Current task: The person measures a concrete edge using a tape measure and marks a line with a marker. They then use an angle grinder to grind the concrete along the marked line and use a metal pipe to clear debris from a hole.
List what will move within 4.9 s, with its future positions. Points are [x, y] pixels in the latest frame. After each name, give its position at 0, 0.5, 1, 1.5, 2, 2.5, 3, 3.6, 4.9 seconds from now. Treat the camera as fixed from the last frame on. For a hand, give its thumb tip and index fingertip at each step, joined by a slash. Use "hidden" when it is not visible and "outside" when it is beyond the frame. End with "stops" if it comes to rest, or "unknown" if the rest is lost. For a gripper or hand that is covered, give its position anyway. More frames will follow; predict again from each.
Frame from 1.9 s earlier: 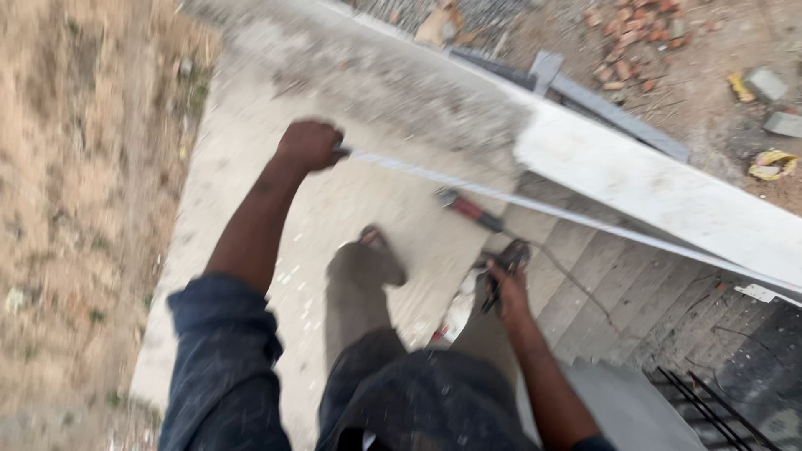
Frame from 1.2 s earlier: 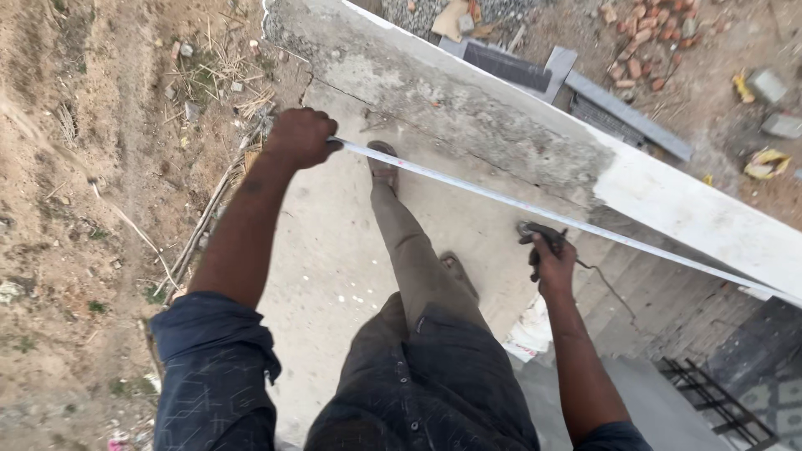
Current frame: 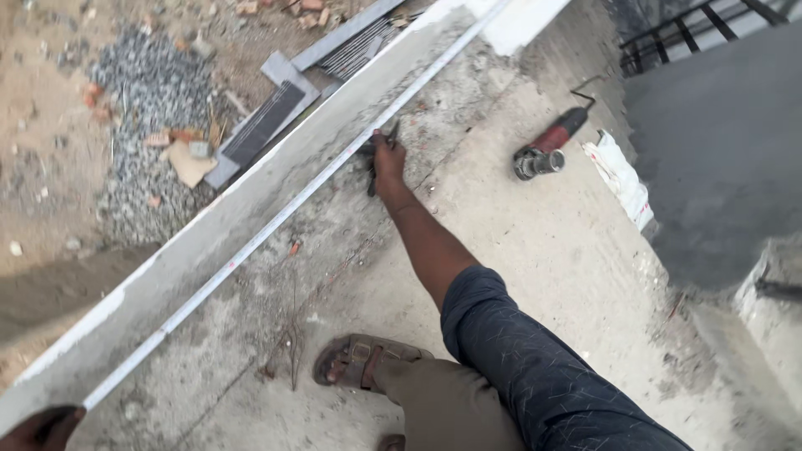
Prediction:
tape measure: [58, 423] [80, 397] [77, 389] [87, 353] [109, 342] [84, 360] [63, 379] [60, 377] [67, 379]
black marker pen: [391, 135] [397, 127] [395, 123] [390, 121] [366, 160] [373, 145] [370, 136] [234, 250] [147, 347]
left hand: [100, 380]/[91, 384] [108, 393]/[102, 386] [100, 388]/[93, 387] [110, 352]/[100, 351] [125, 343]/[118, 337] [104, 359]/[88, 363] [79, 377]/[69, 377] stops
right hand: [375, 130]/[373, 136] [375, 130]/[379, 127] [369, 128]/[377, 123] [385, 125]/[384, 109] [373, 166]/[359, 132] [381, 150]/[366, 123] [376, 139]/[362, 119] [231, 248]/[213, 235] [134, 357]/[116, 354]

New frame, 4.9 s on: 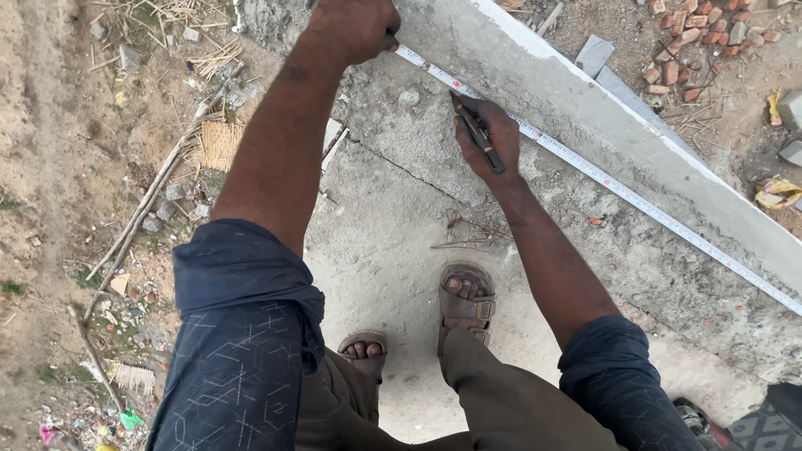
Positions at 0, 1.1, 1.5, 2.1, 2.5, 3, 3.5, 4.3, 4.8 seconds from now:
black marker pen: [477, 133] [483, 123] [483, 121] [504, 142] [507, 139] stops
right hand: [459, 120]/[463, 101] [460, 110]/[460, 94] [460, 111]/[463, 93] [483, 129]/[485, 114] [487, 127]/[487, 109] [487, 126]/[490, 107] stops

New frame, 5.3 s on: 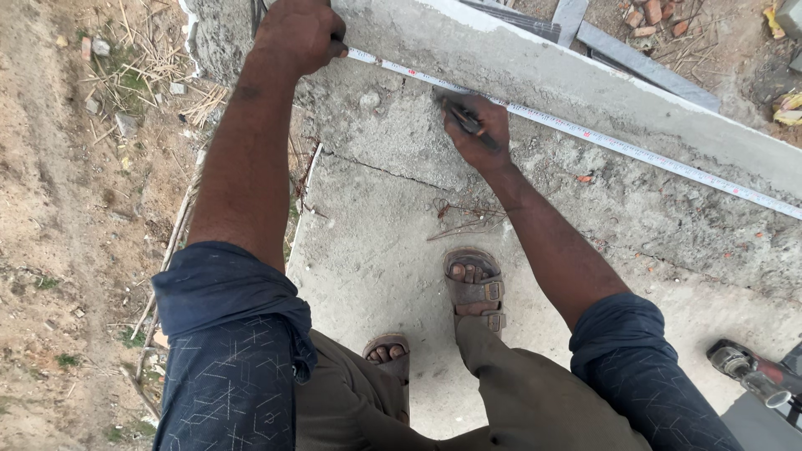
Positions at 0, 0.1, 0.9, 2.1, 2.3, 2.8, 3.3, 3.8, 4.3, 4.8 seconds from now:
tape measure: [338, 44] [339, 45] [378, 94] [381, 181] [379, 195] [360, 239] [355, 242] stops
black marker pen: [469, 121] [473, 125] [465, 231] [457, 253] [464, 251] [531, 124] [524, 37] [496, 41] [486, 41] [479, 50]
left hand: [345, 56]/[335, 43] [346, 56]/[335, 43] [387, 111]/[380, 97] [399, 192]/[387, 186] [401, 200]/[385, 195] [371, 234]/[365, 237] [363, 235]/[357, 237] [363, 233]/[356, 235] [360, 234]/[353, 236] [357, 231]/[351, 231]
right hand: [445, 111]/[441, 95] [446, 115]/[443, 100] [438, 228]/[433, 214] [430, 254]/[423, 241] [438, 251]/[428, 240] [482, 123]/[482, 109] [475, 56]/[481, 45] [457, 57]/[456, 46] [449, 60]/[449, 44] [448, 65]/[444, 50]

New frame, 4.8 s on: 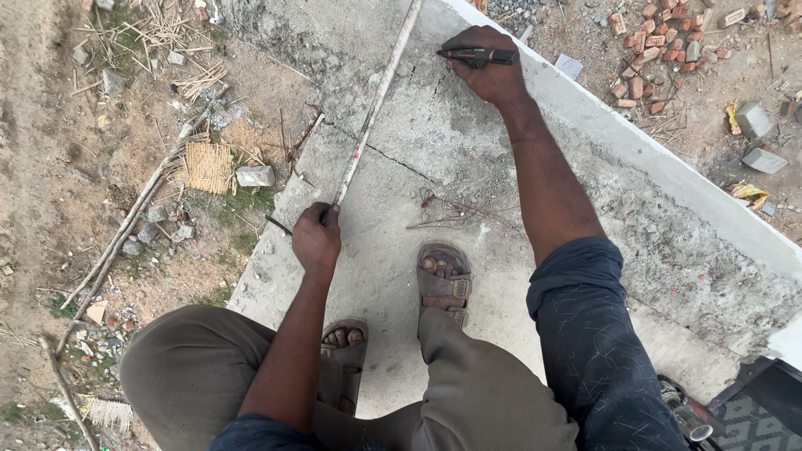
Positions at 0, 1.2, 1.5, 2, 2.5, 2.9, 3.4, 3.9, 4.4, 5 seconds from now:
tape measure: [326, 215] [331, 236] [331, 234] [331, 234] [337, 237] [340, 234] [359, 233] [461, 234] [502, 295] [502, 295]
black marker pen: [479, 55] [509, 84] [492, 92] [468, 91] [506, 83] [515, 100] [516, 123] [567, 256] [549, 293] [560, 334]
left hand: [335, 208]/[329, 209] [341, 226]/[333, 228] [340, 228]/[333, 229] [340, 227]/[334, 228] [348, 228]/[342, 228] [351, 227]/[344, 229] [362, 228]/[355, 225] [476, 233]/[455, 210] [563, 259]/[551, 244] [564, 228]/[541, 231]
right hand: [448, 65]/[447, 49] [469, 83]/[468, 76] [453, 92]/[453, 83] [434, 100]/[434, 85] [463, 86]/[461, 80] [471, 94]/[474, 84] [476, 114]/[479, 105] [551, 232]/[559, 213] [528, 308]/[529, 314] [549, 325]/[548, 315]

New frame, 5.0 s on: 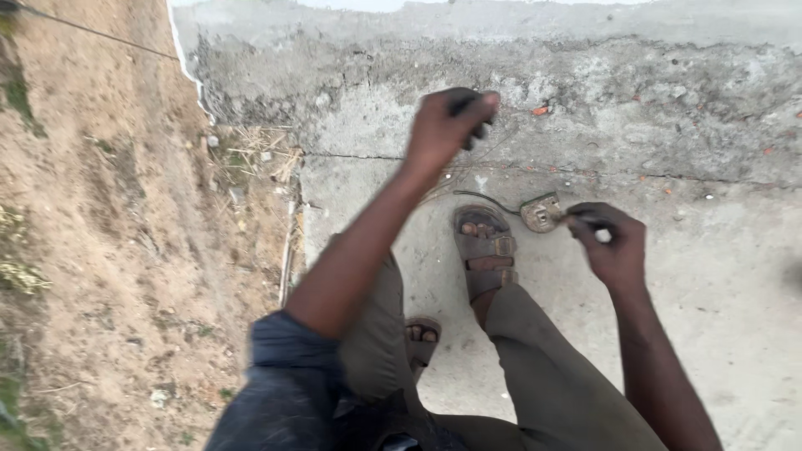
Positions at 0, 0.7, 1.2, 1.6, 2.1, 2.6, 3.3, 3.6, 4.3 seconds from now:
black marker pen: [586, 223] [527, 197] [505, 168] [545, 393] hidden hidden hidden hidden hidden
red and black angle grinder: outside outside outside outside outside outside outside outside [683, 306]
left hand: [493, 105]/[488, 123] [489, 156]/[484, 170] [525, 158]/[513, 101] outside/[371, 393] outside/[365, 438] outside [384, 423]/[380, 413] [399, 412]/[404, 394] [411, 406]/[438, 373]
right hand: [566, 217]/[568, 210] [519, 202]/[522, 183] [485, 214]/[504, 177] [545, 379]/[521, 338] outside outside [465, 370]/[443, 363] [789, 266]/outside [575, 299]/[602, 291]

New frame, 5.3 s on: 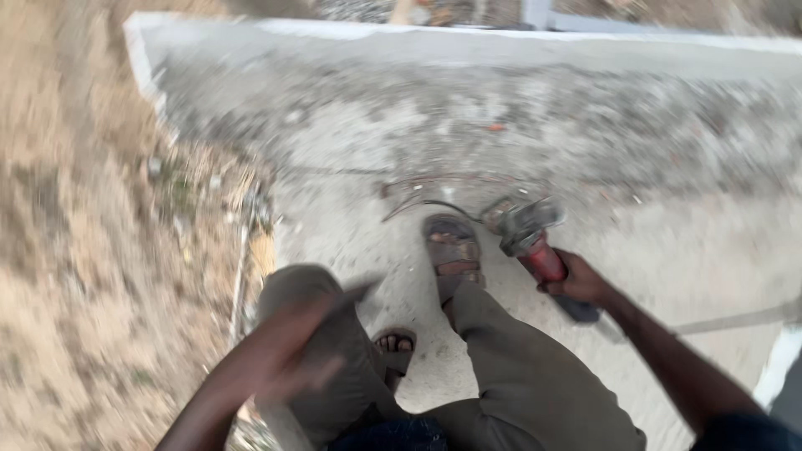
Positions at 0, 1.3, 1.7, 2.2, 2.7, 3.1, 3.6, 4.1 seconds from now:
red and black angle grinder: [544, 259] [386, 80] [360, 62] [359, 61] [354, 63] [356, 48] [373, 60] [369, 74]
left hand: [344, 368]/[362, 288] [414, 172]/[386, 114] [365, 66]/[378, 68] [363, 67]/[378, 68] [362, 68]/[379, 71] [359, 48]/[370, 54] [361, 53]/[371, 57] [357, 64]/[376, 74]
right hand: [541, 291]/[536, 261] [368, 91]/[375, 54] [370, 83]/[372, 38] [370, 74]/[370, 38] [370, 77]/[371, 41] [363, 70]/[363, 22] [396, 102]/[372, 26] [391, 111]/[364, 44]

